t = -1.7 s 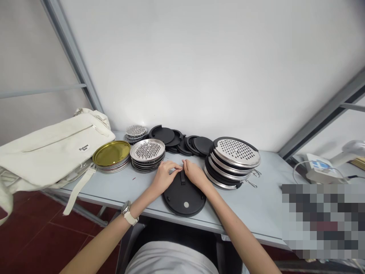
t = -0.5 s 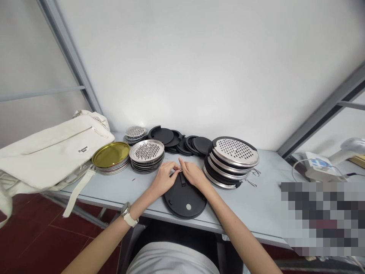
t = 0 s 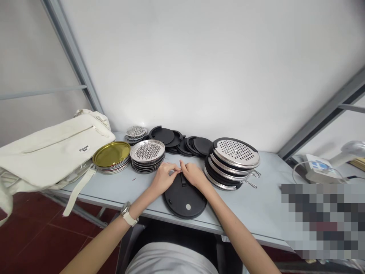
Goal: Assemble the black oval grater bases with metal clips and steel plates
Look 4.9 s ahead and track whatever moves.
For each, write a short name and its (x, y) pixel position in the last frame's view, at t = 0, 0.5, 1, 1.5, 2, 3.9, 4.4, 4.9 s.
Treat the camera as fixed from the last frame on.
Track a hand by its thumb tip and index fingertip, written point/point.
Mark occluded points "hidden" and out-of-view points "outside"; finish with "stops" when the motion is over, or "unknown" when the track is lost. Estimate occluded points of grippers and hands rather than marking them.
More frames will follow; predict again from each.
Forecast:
right hand: (180, 162)/(184, 173) (185, 170)/(180, 161) (182, 166)/(181, 166) (184, 170)/(179, 159) (179, 165)/(182, 171) (184, 169)/(179, 158) stops

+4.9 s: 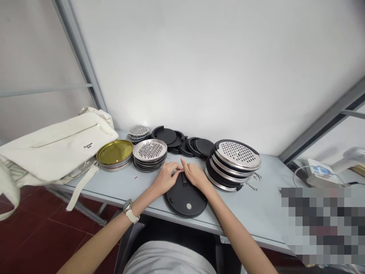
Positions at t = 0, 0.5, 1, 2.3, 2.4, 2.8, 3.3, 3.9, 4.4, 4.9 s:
right hand: (186, 170)/(180, 160) (183, 165)/(185, 171) (186, 170)/(182, 160) (185, 170)/(180, 160) (185, 170)/(180, 161) (185, 170)/(180, 161) (186, 170)/(180, 162) (186, 171)/(181, 162) (183, 165)/(182, 165) (185, 162)/(183, 163)

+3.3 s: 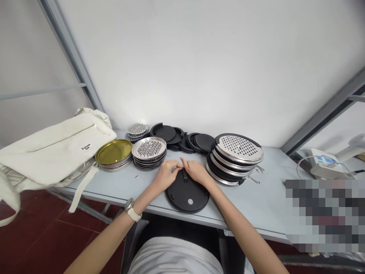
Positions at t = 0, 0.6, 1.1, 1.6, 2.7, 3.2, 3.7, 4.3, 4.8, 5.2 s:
right hand: (186, 167)/(180, 158) (186, 167)/(181, 159) (183, 162)/(182, 162) (185, 158)/(184, 160) (182, 160)/(183, 163) (182, 159)/(182, 163) (182, 154)/(182, 163) (183, 159)/(185, 165) stops

